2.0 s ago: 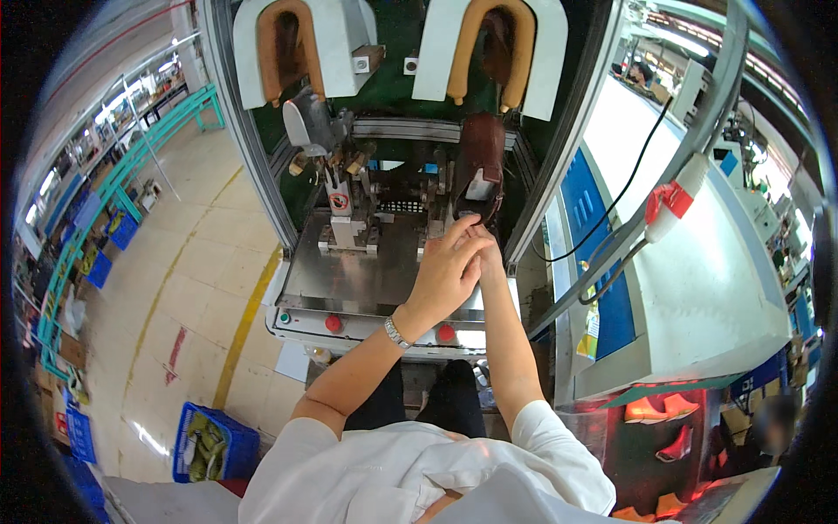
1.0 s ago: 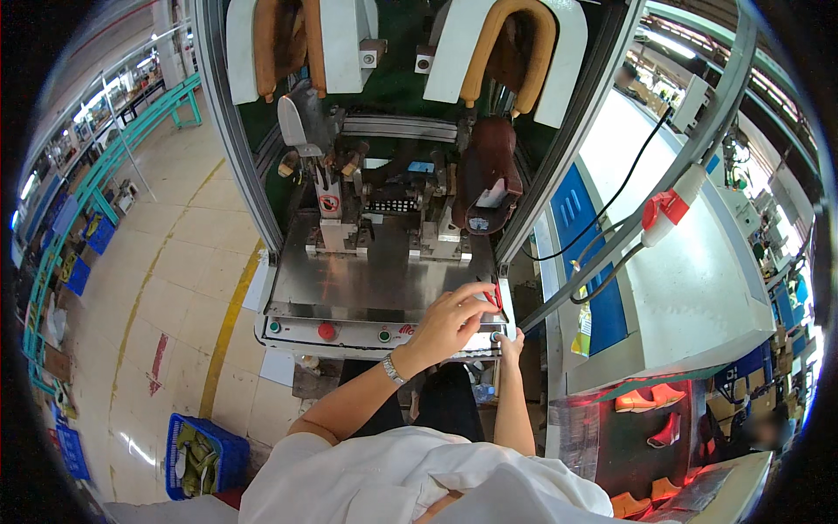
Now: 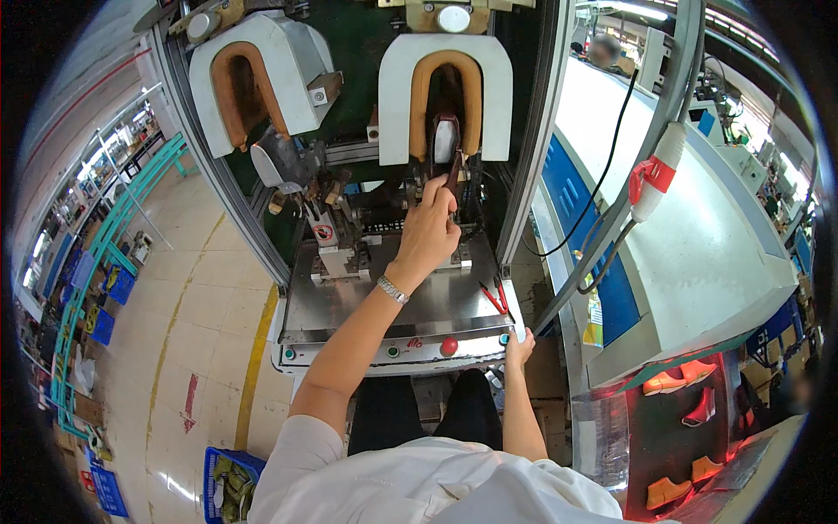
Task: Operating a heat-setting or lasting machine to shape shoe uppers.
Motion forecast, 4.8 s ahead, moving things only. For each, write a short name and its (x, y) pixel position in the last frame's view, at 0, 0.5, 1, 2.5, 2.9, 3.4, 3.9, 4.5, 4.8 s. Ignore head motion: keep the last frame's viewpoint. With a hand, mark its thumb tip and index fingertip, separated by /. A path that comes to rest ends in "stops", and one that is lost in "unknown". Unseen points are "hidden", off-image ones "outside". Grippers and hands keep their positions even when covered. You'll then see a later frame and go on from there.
left hand: (449, 224)/(448, 208) (453, 225)/(454, 210) (455, 364)/(460, 358) (404, 425)/(409, 419) (400, 414)/(404, 410) stops
right hand: (511, 332)/(527, 329) (518, 330)/(534, 325) (714, 492)/(702, 497) unknown

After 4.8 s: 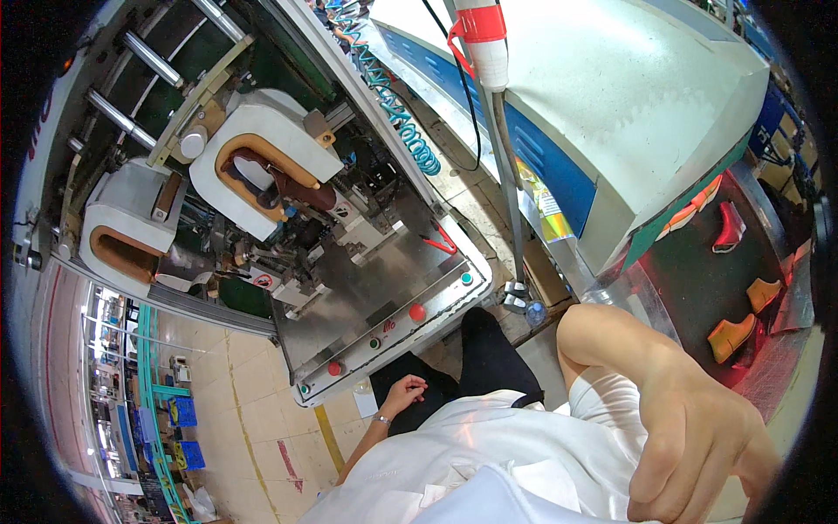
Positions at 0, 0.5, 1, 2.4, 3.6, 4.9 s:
left hand: (422, 390)/(423, 384) (422, 388)/(424, 381) (425, 384)/(427, 378) (424, 383)/(426, 376) (426, 374)/(429, 372) (326, 430)/(319, 434)

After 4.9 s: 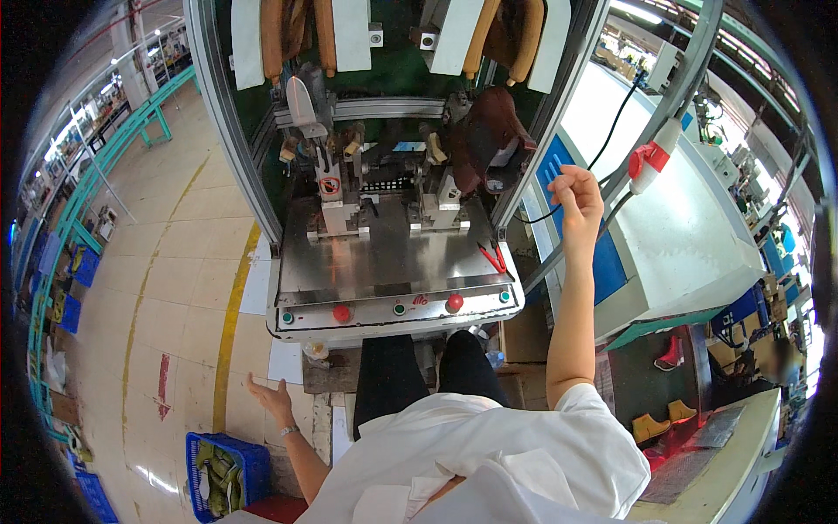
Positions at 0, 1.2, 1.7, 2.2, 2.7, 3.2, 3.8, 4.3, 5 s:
brown leather boot upper: (484, 135) (551, 306) (571, 381) (645, 376) (657, 342) stops
left hand: (277, 374)/(265, 374) (533, 306)/(534, 277) (561, 368)/(561, 364) (499, 344)/(497, 354) (438, 360)/(437, 362) (431, 358)/(428, 361) (432, 356)/(430, 364) (442, 368)/(439, 370) (438, 359)/(435, 369)
right hand: (563, 187)/(564, 174) (646, 251)/(645, 238) (560, 423)/(583, 404) (658, 380)/(657, 377) (540, 371)/(539, 370) (531, 300)/(531, 303) (514, 296)/(517, 296) stops

